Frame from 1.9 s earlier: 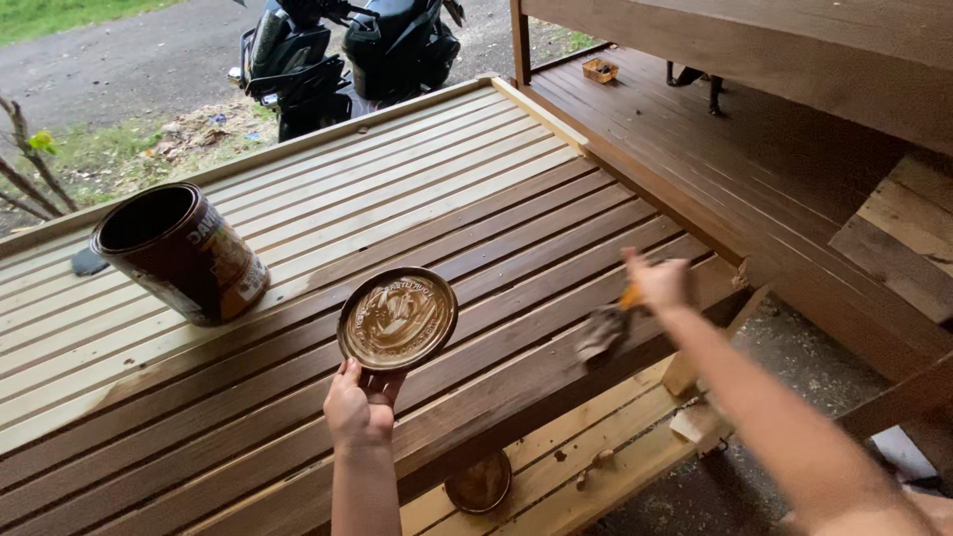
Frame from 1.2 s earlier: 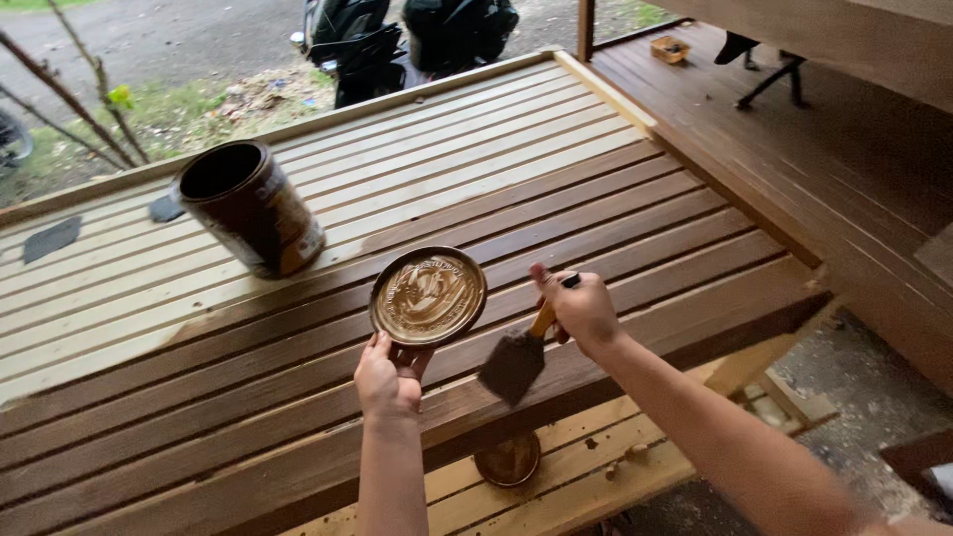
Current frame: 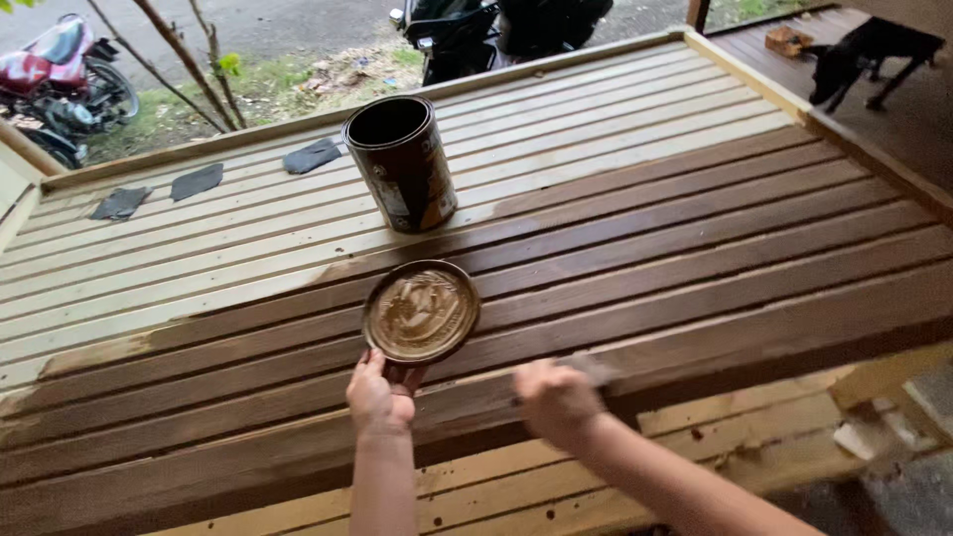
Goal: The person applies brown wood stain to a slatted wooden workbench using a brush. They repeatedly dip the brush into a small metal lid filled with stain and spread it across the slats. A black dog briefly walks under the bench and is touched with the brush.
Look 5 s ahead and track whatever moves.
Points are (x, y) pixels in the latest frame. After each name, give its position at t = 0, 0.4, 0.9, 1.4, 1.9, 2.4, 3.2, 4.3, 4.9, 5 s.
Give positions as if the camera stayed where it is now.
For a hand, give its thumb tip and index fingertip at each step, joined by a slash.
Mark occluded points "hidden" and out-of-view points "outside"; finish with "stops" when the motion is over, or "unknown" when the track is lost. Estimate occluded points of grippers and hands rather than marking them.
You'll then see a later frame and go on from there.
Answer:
round metal can lid: (421, 313) (395, 318) (409, 319) (410, 316) (436, 308) (433, 311) (494, 291) (523, 276) (412, 306) (400, 309)
paintbrush with orange and black handle: (573, 375) (572, 370) (635, 366) (601, 397) (651, 422) (731, 401) (598, 445) (797, 389) (572, 270) (570, 250)
left hand: (375, 352)/(380, 337) (345, 362)/(355, 343) (357, 358)/(370, 340) (356, 357)/(367, 340) (378, 346)/(387, 331) (377, 349)/(388, 333) (437, 319)/(451, 304) (475, 302)/(479, 287) (363, 340)/(372, 326) (352, 343)/(360, 329)
right hand: (531, 375)/(540, 389) (597, 327)/(597, 339) (647, 345)/(654, 366) (625, 360)/(629, 372) (666, 411)/(666, 411) (760, 420)/(755, 406) (616, 454)/(615, 444) (780, 365)/(786, 364) (612, 253)/(606, 256) (620, 230)/(611, 236)

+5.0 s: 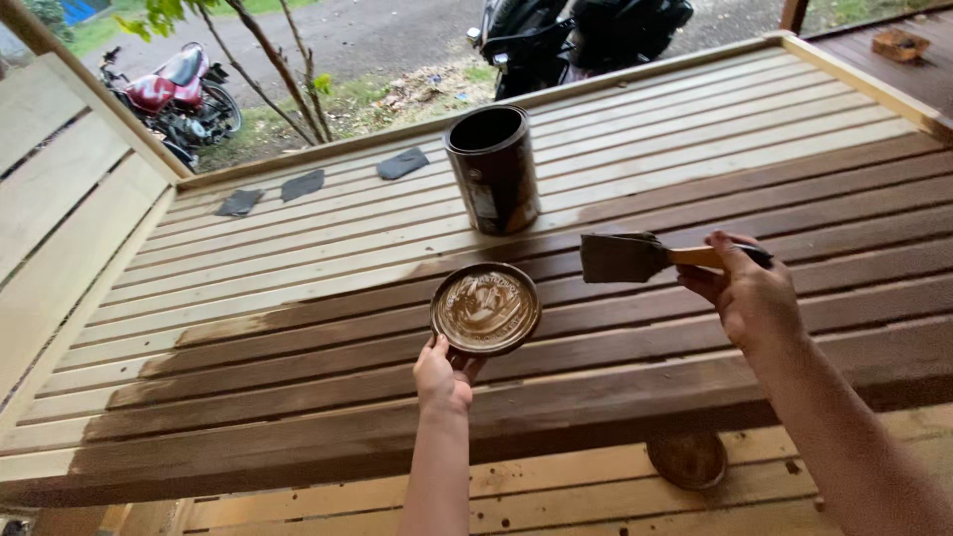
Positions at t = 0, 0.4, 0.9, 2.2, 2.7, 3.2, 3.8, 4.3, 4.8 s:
round metal can lid: (485, 308) (458, 289) (421, 290) (474, 260) (513, 277) (538, 287) (549, 292) (539, 301) (549, 299)
paintbrush with orange and black handle: (666, 258) (611, 141) (484, 119) (530, 136) (693, 167) (617, 219) (741, 184) (573, 218) (822, 178)
left hand: (441, 337)/(447, 325) (420, 322)/(426, 315) (386, 321)/(390, 313) (435, 286)/(441, 280) (471, 296)/(477, 292) (501, 304)/(504, 301) (513, 310)/(515, 307) (501, 317)/(504, 313) (512, 318)/(513, 311)
right hand: (723, 238)/(710, 245) (667, 117)/(660, 129) (473, 111)/(483, 102) (562, 97)/(563, 107) (753, 158)/(726, 175) (642, 192)/(645, 207) (738, 159)/(752, 164) (576, 196)/(583, 205) (834, 147)/(848, 153)

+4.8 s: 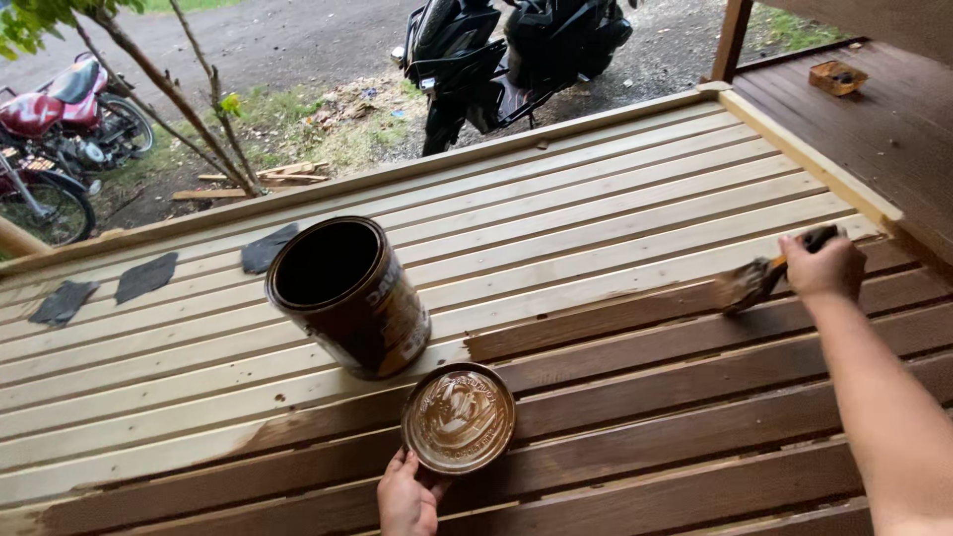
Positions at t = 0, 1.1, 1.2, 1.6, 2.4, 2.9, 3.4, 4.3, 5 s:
round metal can lid: (459, 418) (488, 395) (510, 384) (531, 392) (544, 394) (543, 389) (549, 378) (414, 444) (462, 417)
paintbrush with orange and black handle: (767, 272) (817, 282) (864, 268) (740, 297) (888, 215) (814, 237) (775, 236) (502, 331) (742, 290)
left hand: (410, 453)/(415, 438) (441, 426)/(444, 412) (464, 421)/(465, 407) (488, 433)/(484, 417) (504, 432)/(499, 417) (500, 424)/(497, 409) (506, 413)/(502, 398) (370, 496)/(371, 477) (416, 463)/(417, 447)
right hand: (778, 238)/(794, 245) (846, 247)/(864, 259) (891, 232)/(913, 243) (690, 268)/(700, 275) (875, 198)/(883, 198) (801, 223)/(797, 223) (775, 237)/(765, 235) (502, 309)/(509, 309) (722, 282)/(720, 281)

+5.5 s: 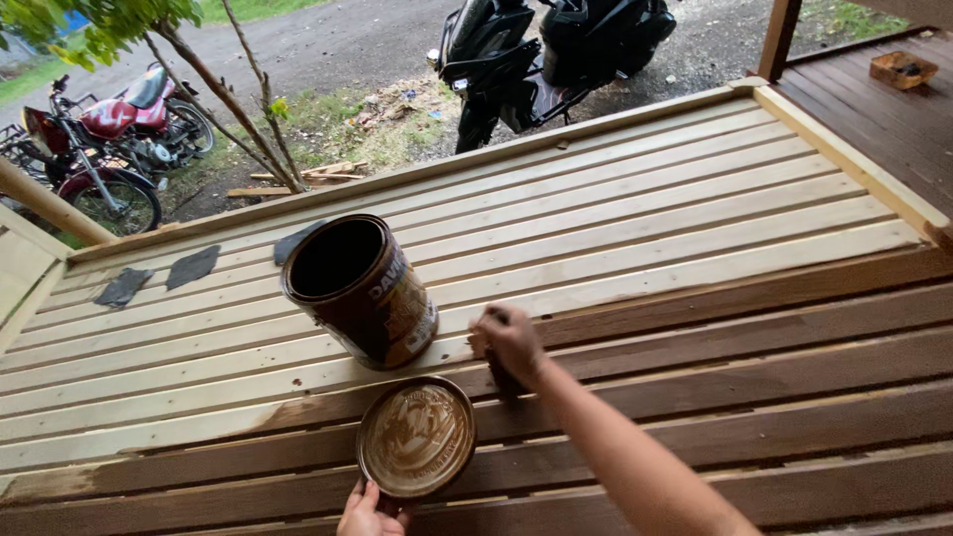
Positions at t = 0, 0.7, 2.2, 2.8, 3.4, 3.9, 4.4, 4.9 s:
round metal can lid: (415, 436) (540, 391) (539, 393) (549, 393) (559, 387) (538, 391) (528, 395) (573, 388)
paintbrush with orange and black handle: (499, 354) (907, 269) (787, 337) (762, 334) (947, 308) (860, 332) (707, 356) outside
left hand: (372, 477)/(375, 461) (495, 431)/(496, 415) (498, 437)/(497, 418) (504, 436)/(504, 416) (515, 430)/(515, 409) (488, 435)/(489, 417) (480, 440)/(481, 422) (521, 429)/(525, 412)
right hand: (483, 322)/(490, 334) (930, 202)/(914, 233) (815, 276)/(809, 302) (719, 312)/(734, 341) outside (841, 307)/(846, 337) (735, 316)/(724, 338) outside

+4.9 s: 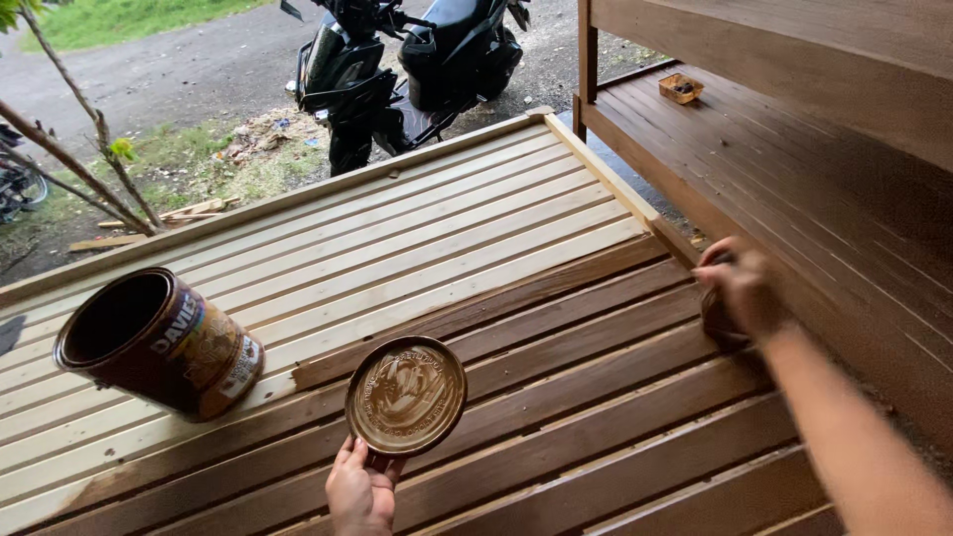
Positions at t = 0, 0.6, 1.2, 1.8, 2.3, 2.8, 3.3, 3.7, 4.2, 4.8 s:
round metal can lid: (407, 395) (377, 407) (385, 409) (390, 403) (411, 400) (406, 397) (427, 396) (417, 402) (401, 395) (413, 364)
paintbrush with orange and black handle: (718, 298) (553, 364) (711, 335) (616, 384) (741, 383) (572, 464) (814, 382) (675, 465) (712, 440) (648, 233)
left hand: (356, 443)/(364, 425) (331, 459)/(337, 438) (331, 463)/(339, 443) (339, 454)/(345, 432) (356, 451)/(365, 428) (349, 450)/(357, 430) (372, 448)/(378, 426) (358, 449)/(368, 427) (347, 443)/(354, 423) (366, 410)/(372, 393)
right hand: (695, 267)/(701, 280) (570, 304)/(566, 328) (681, 301)/(679, 317) (653, 317)/(634, 339) (714, 337)/(717, 354) (609, 388)/(599, 410) (844, 317)/(826, 350) (623, 450)/(643, 455) (732, 361)/(734, 381) (661, 228)/(653, 219)

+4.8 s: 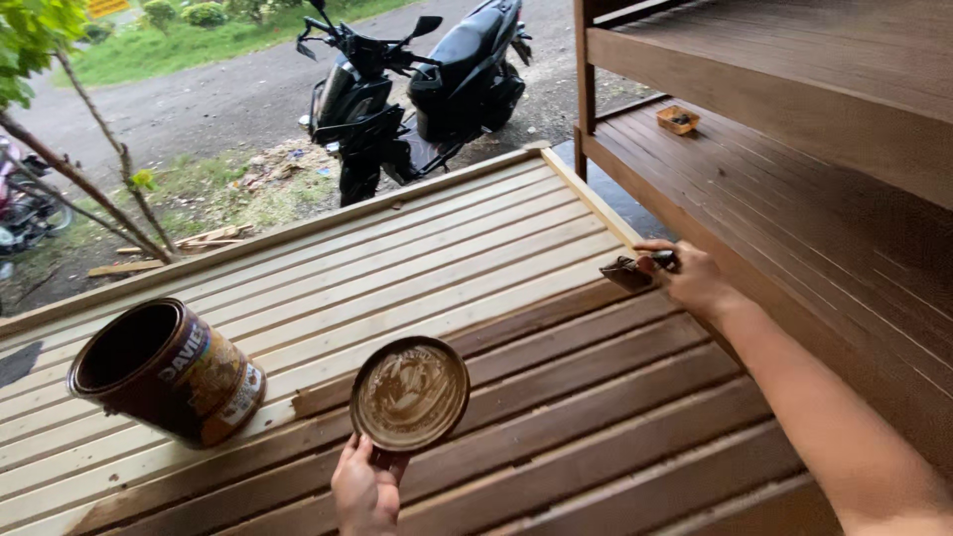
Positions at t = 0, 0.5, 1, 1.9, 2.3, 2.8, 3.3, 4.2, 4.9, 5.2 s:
round metal can lid: (410, 393) (384, 413) (378, 419) (291, 463) (283, 466) (294, 459) (232, 484) (197, 503) (226, 491) (228, 492)
paintbrush with orange and black handle: (637, 266) (529, 331) (586, 301) (358, 366) (517, 324) (356, 368) (332, 250) (223, 293) (382, 349) (363, 373)
left hand: (362, 439)/(369, 421) (339, 462)/(340, 446) (333, 468)/(336, 451) (240, 518)/(249, 498) (229, 519)/(236, 500) (242, 509)/(247, 496) outside/(182, 524) outside outside/(181, 534) outside/(180, 535)
right hand: (650, 261)/(642, 252) (513, 314)/(535, 323) (593, 269)/(604, 286) (341, 366)/(359, 362) (516, 293)/(530, 297) (363, 344)/(378, 349) (347, 226)/(352, 230) (230, 253)/(244, 255) (414, 316)/(406, 328) (382, 346)/(395, 359)

